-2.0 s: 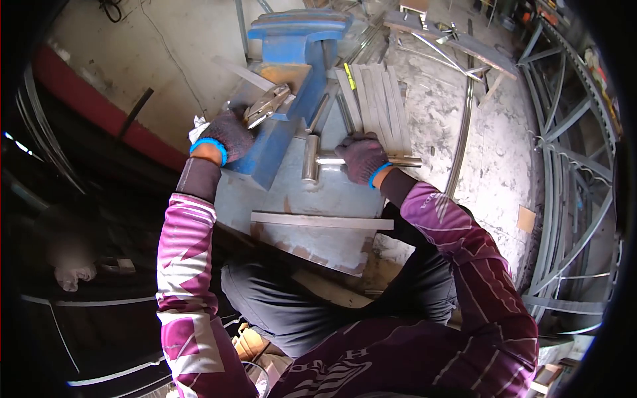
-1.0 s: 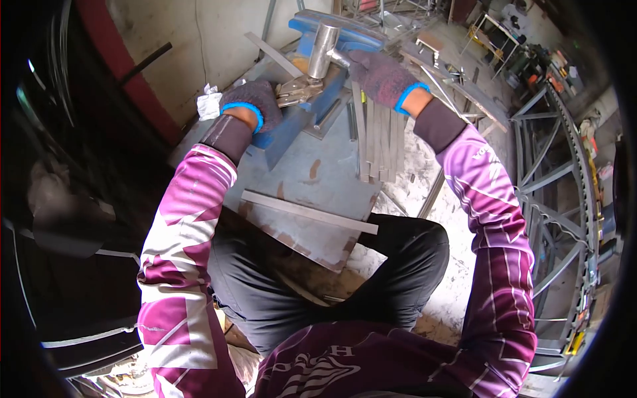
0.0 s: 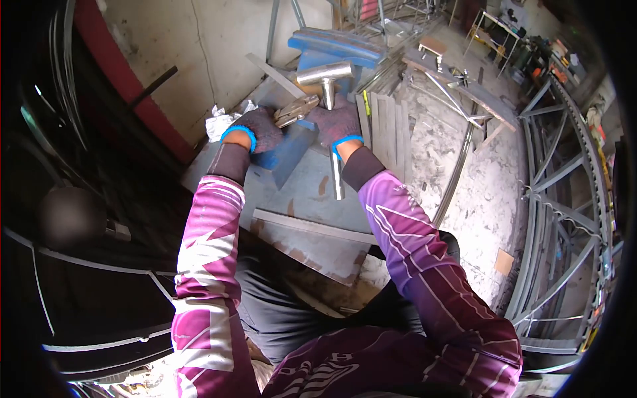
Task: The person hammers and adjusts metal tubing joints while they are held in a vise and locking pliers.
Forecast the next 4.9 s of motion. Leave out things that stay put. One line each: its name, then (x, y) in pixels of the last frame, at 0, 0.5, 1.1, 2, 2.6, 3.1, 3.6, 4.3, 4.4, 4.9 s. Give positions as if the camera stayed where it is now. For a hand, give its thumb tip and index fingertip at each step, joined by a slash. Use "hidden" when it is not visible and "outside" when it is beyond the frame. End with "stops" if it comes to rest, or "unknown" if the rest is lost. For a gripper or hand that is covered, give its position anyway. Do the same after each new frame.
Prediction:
steel T-shaped hammer: (328, 96) (361, 121) (420, 184) (418, 185) (417, 185) (416, 186) (414, 187) (354, 17) (352, 20) (356, 103)
flat metal strip: (284, 83) (308, 103) (306, 102) (306, 102) (305, 102) stops
right hand: (312, 109)/(320, 107) (342, 134)/(352, 133) (409, 187)/(408, 191) (409, 188)/(408, 192) (407, 189)/(406, 192) (406, 189)/(405, 193) (406, 190)/(404, 196) (343, 36)/(350, 18) (342, 33)/(350, 12) (335, 126)/(350, 110)

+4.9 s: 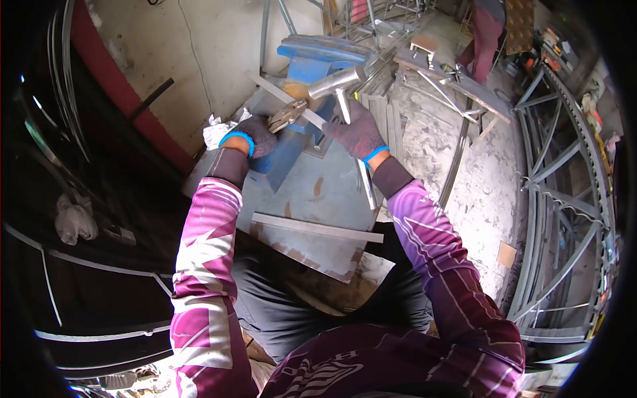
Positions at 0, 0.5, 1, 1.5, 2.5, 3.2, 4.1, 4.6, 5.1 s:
steel T-shaped hammer: (343, 105) (353, 134) (402, 176) (422, 170) (413, 170) (322, 35) (350, 132) (370, 164) (370, 165)
locking pliers: (287, 115) (284, 115) (274, 109) (277, 114) (277, 113) (283, 110) (281, 115) (271, 108) (276, 114)
flat metal strip: (293, 103) (304, 113) (308, 120) (307, 122) (305, 122) (309, 119) (307, 119) (325, 142) (325, 143)
left hand: (269, 136)/(268, 127) (269, 133)/(263, 128) (264, 131)/(254, 131) (265, 134)/(257, 130) (260, 135)/(256, 129) (261, 126)/(258, 117) (265, 132)/(258, 130) (260, 142)/(254, 133) (263, 134)/(254, 129)
right hand: (324, 128)/(338, 112) (333, 147)/(346, 143) (383, 181)/(390, 175) (408, 171)/(411, 169) (400, 174)/(403, 173) (303, 45)/(316, 28) (335, 147)/(342, 141) (359, 185)/(358, 168) (362, 184)/(358, 169)

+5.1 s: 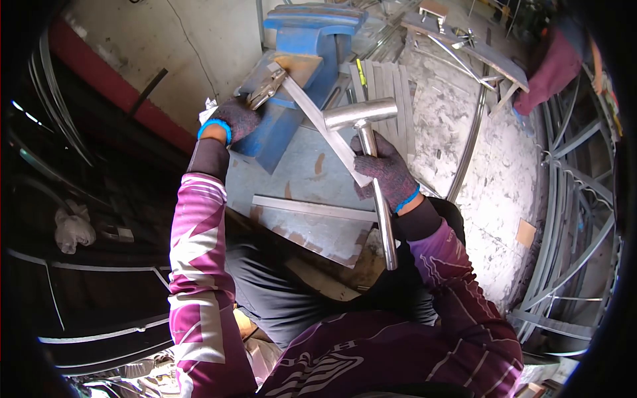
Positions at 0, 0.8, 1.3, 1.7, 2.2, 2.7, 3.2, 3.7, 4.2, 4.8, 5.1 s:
steel T-shaped hammer: (366, 140) (366, 141) (353, 64) (367, 76) (374, 79) (369, 85) (346, 71) (281, 48) (363, 115) (371, 136) (372, 136)
flat metal strip: (317, 117) (318, 120) (326, 114) (328, 113) (328, 113) (329, 112) (326, 112) (325, 113) (324, 115) (329, 135) (328, 137)
right hand: (356, 163)/(354, 145) (356, 160)/(351, 145) (342, 77)/(356, 74) (353, 90)/(364, 95) (363, 93)/(366, 91) (358, 99)/(370, 106) (337, 84)/(350, 82) (278, 52)/(285, 36) (346, 134)/(354, 124) (359, 159)/(361, 144) (359, 159)/(363, 144)

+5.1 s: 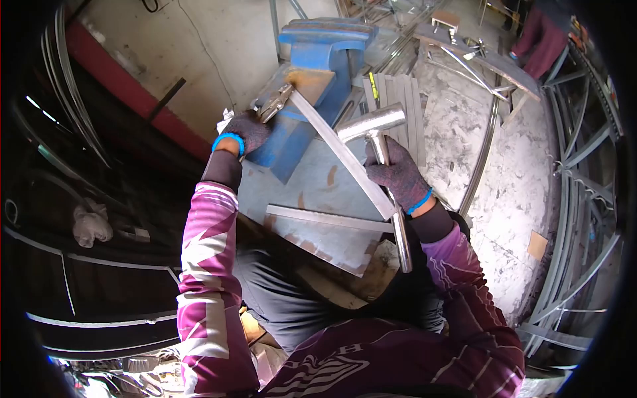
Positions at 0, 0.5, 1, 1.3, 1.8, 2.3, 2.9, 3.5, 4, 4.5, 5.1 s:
steel T-shaped hammer: (380, 149) (380, 149) (381, 149) (380, 150) (380, 151) (359, 90) (301, 58) (353, 124) (421, 119) (394, 103) (339, 180)
flat metal strip: (339, 149) (339, 150) (339, 151) (339, 150) (339, 151) (346, 153) (348, 149) (341, 154) (404, 146) (384, 128) hidden
left hand: (262, 130)/(255, 126) (262, 125)/(256, 124) (263, 124)/(256, 123) (263, 123)/(257, 121) (265, 123)/(256, 122) (256, 119)/(253, 115) (253, 119)/(251, 112) (259, 122)/(252, 119) (265, 122)/(256, 117) stops
right hand: (367, 171)/(371, 157) (369, 172)/(370, 158) (369, 173)/(371, 159) (369, 173)/(370, 159) (369, 173)/(370, 160) (351, 106)/(359, 100) (296, 73)/(307, 64) (333, 146)/(342, 130) (401, 130)/(411, 123) (388, 114)/(398, 105) (342, 188)/(336, 172)

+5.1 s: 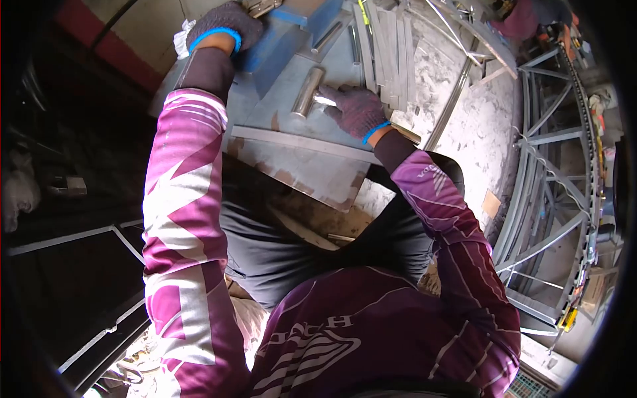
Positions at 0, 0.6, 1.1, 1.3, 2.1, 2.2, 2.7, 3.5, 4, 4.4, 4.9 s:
steel T-shaped hammer: (324, 100) (339, 104) stops
locking pliers: (261, 6) outside (148, 70) (138, 75) (160, 64) (167, 62) (196, 52) (213, 49) (272, 4) (276, 11) (280, 10)
flat metal strip: (307, 144) (313, 147) (316, 147) (328, 161) outside outside outside outside outside stops
left hand: (254, 21)/(237, 13) (235, 22)/(227, 15) (184, 77)/(179, 77) (175, 82)/(171, 78) (196, 74)/(191, 74) (203, 73)/(197, 73) (226, 75)/(217, 63) (236, 76)/(223, 58) (251, 30)/(245, 18) (257, 34)/(244, 24) (262, 30)/(252, 19)
right hand: (327, 110)/(323, 91) (397, 179)/(388, 162) (389, 179)/(383, 170) (408, 201)/(401, 198) (338, 17)/(337, 17) (331, 14)/(329, 14) (327, 16)/(331, 8) (313, 11)/(311, 1) (314, 16)/(311, 1) (320, 14)/outside (322, 13)/(316, 4)

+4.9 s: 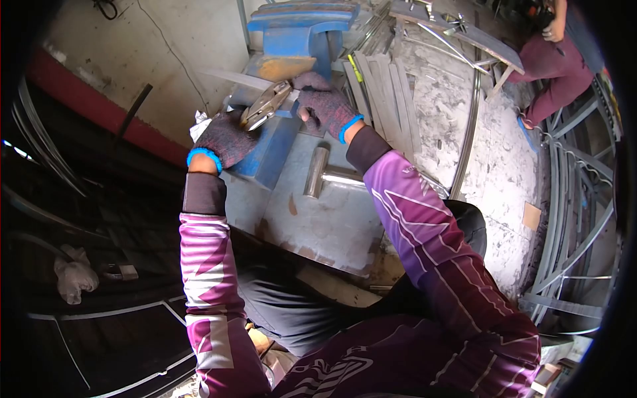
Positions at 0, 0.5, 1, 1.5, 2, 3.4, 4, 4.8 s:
steel T-shaped hammer: (340, 177) (340, 177) (340, 177) (340, 177) (340, 177) (340, 177) (333, 177) (344, 143)
flat metal strip: (252, 82) (251, 81) (253, 81) (250, 81) (250, 81) (250, 81) (246, 80) (239, 85)
right hand: (301, 101)/(295, 92) (298, 103)/(296, 90) (304, 93)/(295, 88) (302, 93)/(294, 89) (303, 92)/(293, 89) (301, 92)/(294, 91) (340, 177)/(343, 158) (352, 153)/(355, 151)

